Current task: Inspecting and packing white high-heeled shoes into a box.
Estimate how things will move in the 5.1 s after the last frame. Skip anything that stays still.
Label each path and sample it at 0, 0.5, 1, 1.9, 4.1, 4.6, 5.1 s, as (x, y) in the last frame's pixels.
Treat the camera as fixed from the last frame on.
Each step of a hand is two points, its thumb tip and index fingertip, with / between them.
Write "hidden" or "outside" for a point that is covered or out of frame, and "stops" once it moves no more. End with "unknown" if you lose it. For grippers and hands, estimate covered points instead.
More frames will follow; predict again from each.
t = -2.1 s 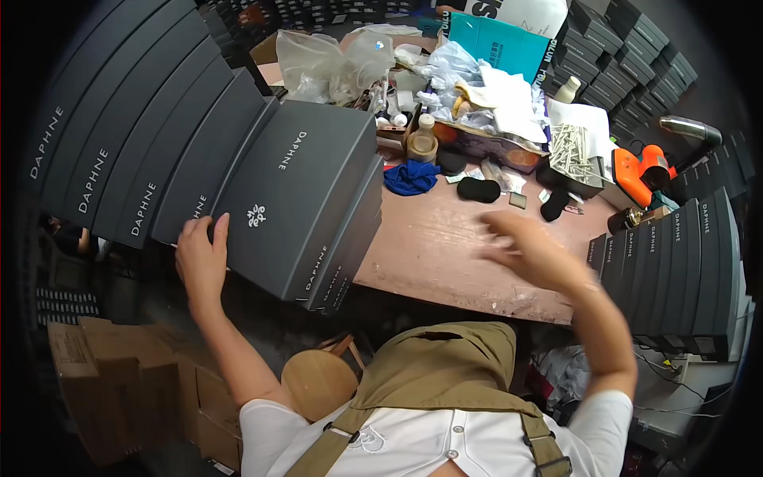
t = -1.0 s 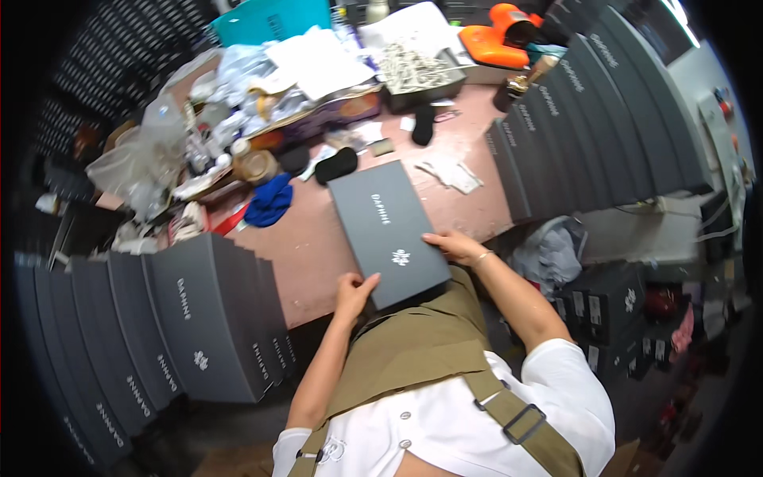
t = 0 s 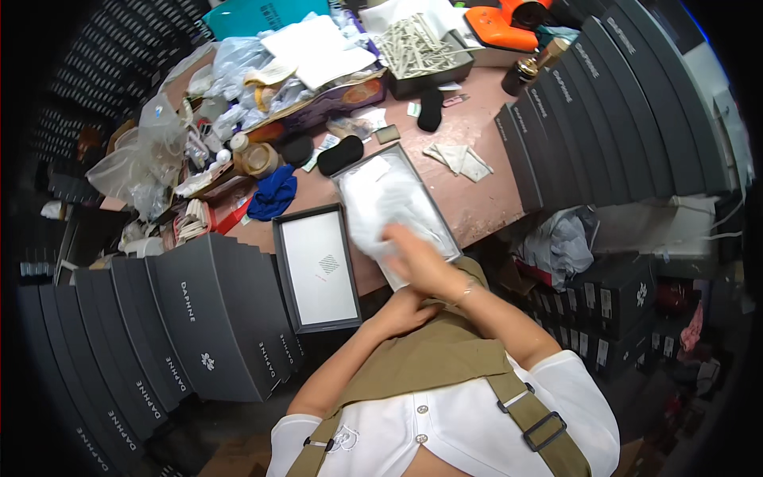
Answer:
white high-heeled shoe: hidden hidden (398, 260) (368, 233) (388, 187) (359, 236) (325, 239)
thin white shoe bag: hidden (390, 229) (397, 260) (366, 230) (308, 258) (293, 230) (293, 230)
translucent ribbed foam sheet: (387, 211) (334, 232) stops
shoe support stick: hidden hidden hidden hidden (393, 193) (367, 253) (432, 46)
left hand: (440, 309)/(441, 291) (376, 246)/(355, 232) (342, 243)/(346, 228) (339, 277)/(362, 242) (330, 288)/(320, 271) (342, 238)/(344, 220) (307, 234)/(314, 230)
right hand: (389, 261)/(384, 241) (397, 250)/(398, 220) (428, 273)/(404, 250) (397, 247)/(384, 243) (421, 201)/(427, 179) (371, 230)/(374, 209) (427, 67)/(448, 60)

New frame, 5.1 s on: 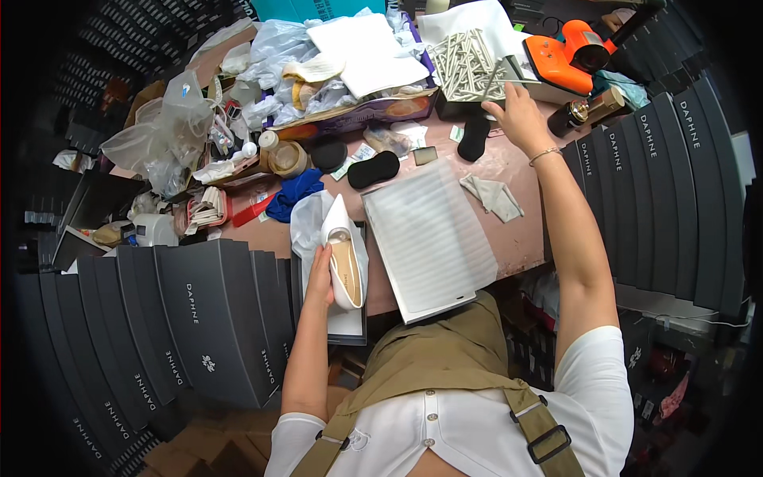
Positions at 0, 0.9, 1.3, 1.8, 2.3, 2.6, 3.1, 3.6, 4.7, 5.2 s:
grey shoebox base: (420, 248) (420, 248) (420, 248) (420, 248) (420, 248) (420, 248) (443, 244) (423, 249) stops
white high-heeled shoe: (343, 252) (366, 263) (364, 263) (365, 260) (368, 258) (368, 257) (373, 264) (361, 261) (351, 276) (391, 324)
thin white shoe bag: hidden hidden (402, 224) (402, 224) (402, 224) (402, 224) (447, 240) (424, 242) stops
translucent ribbed foam sheet: (429, 238) (427, 253) (409, 233) (440, 238) (440, 238) (440, 238) (481, 228) (465, 228) (491, 232) (491, 232)
small white sachet: hidden (402, 223) (439, 216) (489, 207) (498, 211) hidden hidden hidden hidden hidden
left hand: (327, 245)/(333, 240) (346, 257)/(367, 256) (347, 257)/(366, 255) (345, 257)/(360, 252) (351, 254)/(360, 248) (353, 253)/(364, 249) (352, 258)/(377, 250) (346, 255)/(354, 254) (326, 295)/(326, 273) (351, 303)/(384, 292)
right hand: (485, 100)/(507, 95) (435, 237)/(433, 220) (450, 239)/(444, 234) (484, 214)/(483, 206) (506, 214)/(511, 199) (409, 281)/(404, 250) (489, 251)/(485, 247) (452, 244)/(458, 213) (374, 305)/(366, 290) (372, 301)/(378, 296)

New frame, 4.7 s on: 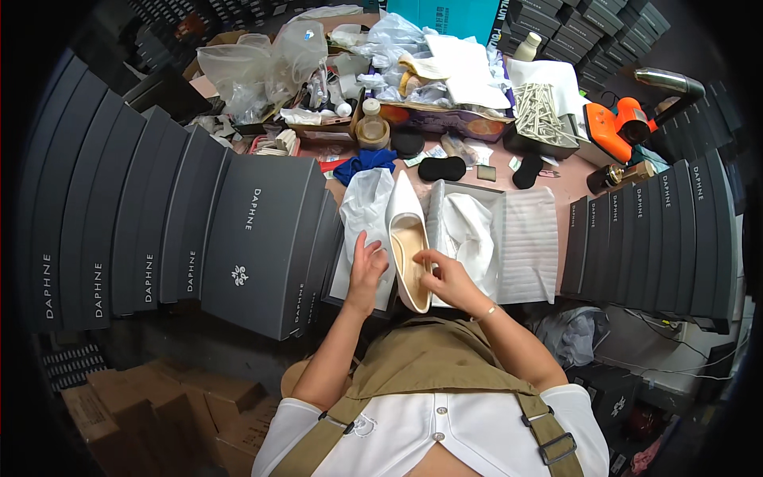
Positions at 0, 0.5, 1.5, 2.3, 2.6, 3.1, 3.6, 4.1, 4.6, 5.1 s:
white high-heeled shoe: (409, 242) (428, 300) (411, 294) (415, 289) (412, 296) (408, 315) (423, 307) (427, 323) (428, 317) (429, 307)
white toe-shaping insert: hidden hidden (409, 271) (502, 294) stops
left hand: (381, 252)/(381, 236) (399, 269)/(427, 270) (383, 268)/(411, 270) (384, 263)/(416, 269) (381, 266)/(406, 265) (381, 255)/(397, 264) (405, 246)/(419, 250) (408, 261)/(422, 267) (404, 252)/(422, 251) (406, 239)/(426, 252)
right hand: (423, 274)/(418, 259) (417, 273)/(425, 270) (442, 278)/(449, 253) (413, 300)/(410, 280) (388, 266)/(388, 275) (386, 290)/(387, 290) (409, 283)/(411, 272) (420, 303)/(422, 298) (409, 294)/(411, 282) (403, 291)/(412, 281)

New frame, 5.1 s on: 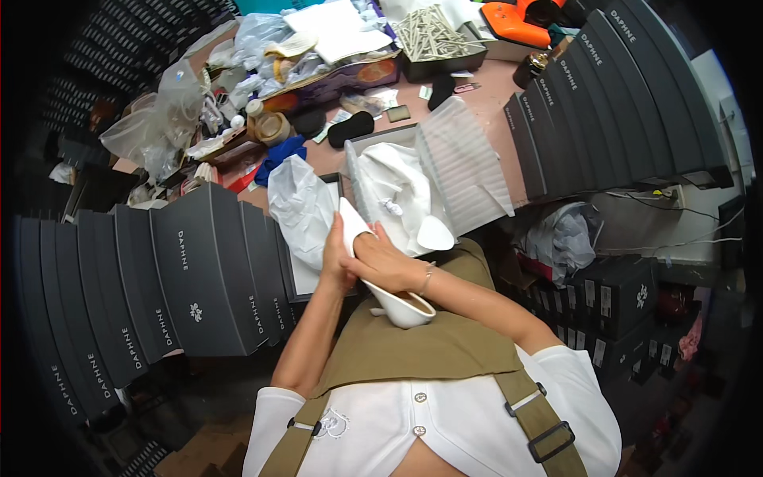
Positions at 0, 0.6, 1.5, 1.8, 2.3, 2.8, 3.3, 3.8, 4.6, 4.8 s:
white high-heeled shoe: (381, 270) (385, 265) (368, 265) (371, 265) (367, 261) (371, 264) (373, 267) (370, 260) (373, 259) (378, 272)
white toe-shaping insert: (435, 234) (433, 228) (352, 258) (356, 249) (347, 241) (349, 246) (350, 245) (345, 236) (348, 245) (348, 245)
left hand: (332, 213)/(361, 217) (335, 210)/(372, 201) (321, 236)/(365, 225) (345, 242)/(369, 237) (346, 248)/(352, 236) (340, 253)/(349, 243) (342, 252)/(351, 239) (337, 251)/(349, 240) (345, 241)/(367, 233) (352, 252)/(350, 244)
right hand: (343, 265)/(356, 251) (428, 223)/(427, 198) (383, 283)/(372, 274) (383, 272)/(374, 253) (375, 260)/(371, 252) (378, 269)/(370, 254) (364, 271)/(359, 261) (362, 258)/(359, 250) (371, 248)/(359, 238) (349, 237)/(327, 217)

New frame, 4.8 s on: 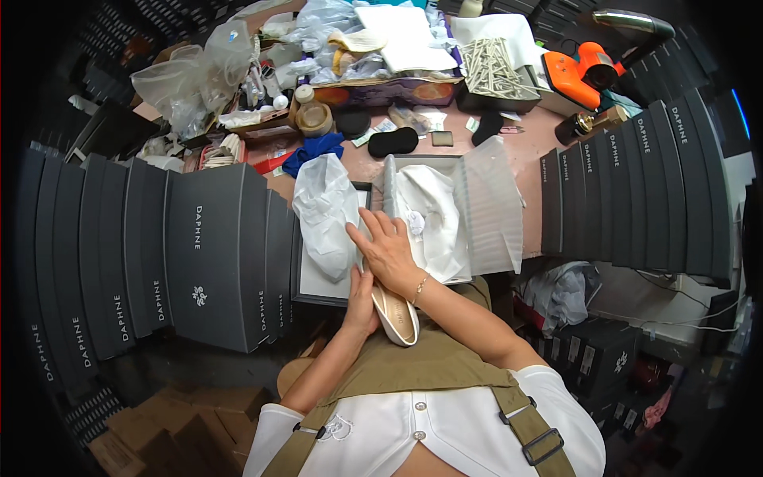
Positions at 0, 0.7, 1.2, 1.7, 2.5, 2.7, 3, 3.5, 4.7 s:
white high-heeled shoe: (391, 293) (383, 280) (389, 280) (397, 276) (358, 255) (358, 259) (358, 266) (389, 224) (374, 258)
white toe-shaping insert: (378, 266) (372, 261) (377, 258) (394, 252) hidden hidden hidden hidden hidden
crumpled tissue wad: (415, 223) (395, 265) (381, 269) hidden hidden hidden hidden hidden hidden
left hand: (369, 268)/(366, 257) (369, 262)/(362, 249) (380, 267)/(365, 240) (388, 263)/(381, 231) (346, 257)/(379, 250) (347, 261)/(384, 254) (346, 260)/(382, 256) (329, 251)/(354, 246) (294, 264)/(323, 239)
right hand: (370, 253)/(354, 230) (403, 275)/(398, 259) (391, 275)/(388, 256) (396, 251)/(396, 222) (410, 278)/(401, 266) (403, 284)/(398, 277) (405, 280)/(401, 271) (442, 241)/(425, 247) (442, 267)/(440, 220)

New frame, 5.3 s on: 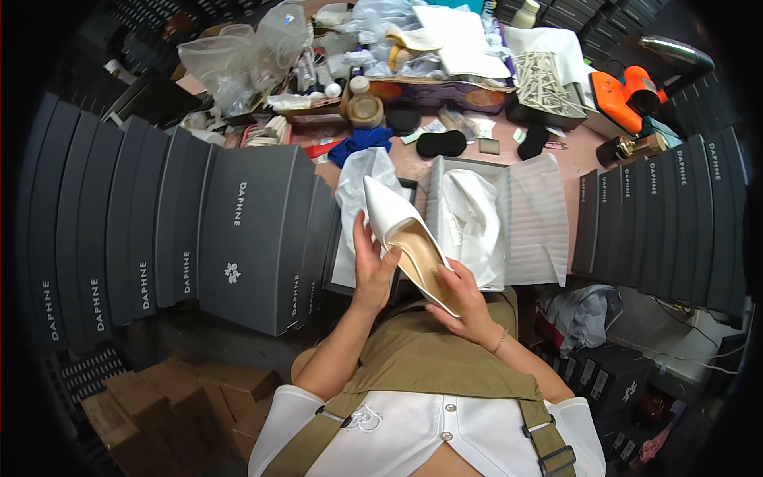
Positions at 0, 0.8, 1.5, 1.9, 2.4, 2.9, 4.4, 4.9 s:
white high-heeled shoe: (411, 246) (359, 206) stops
white high-heeled shoe: hidden (466, 246) (430, 234) (466, 238) (516, 231) (516, 234) (441, 267) (424, 251)
thin white shoe bag: (471, 221) (468, 245) (427, 234) (466, 238) (418, 163) (480, 210) stops
left hand: (399, 248)/(368, 212) (449, 215)/(460, 216) (394, 216)/(416, 209) (403, 220)/(433, 208) (320, 157)/(341, 160) (454, 209)/(464, 214) (414, 248)/(435, 244) (399, 240)/(420, 235)
right hand: (429, 312)/(439, 266) (479, 212)/(484, 214) (450, 267)/(444, 246) (470, 270)/(466, 248) (530, 245)/(532, 229) (549, 247)/(554, 221) (433, 245)/(439, 237) (467, 223)/(474, 219)

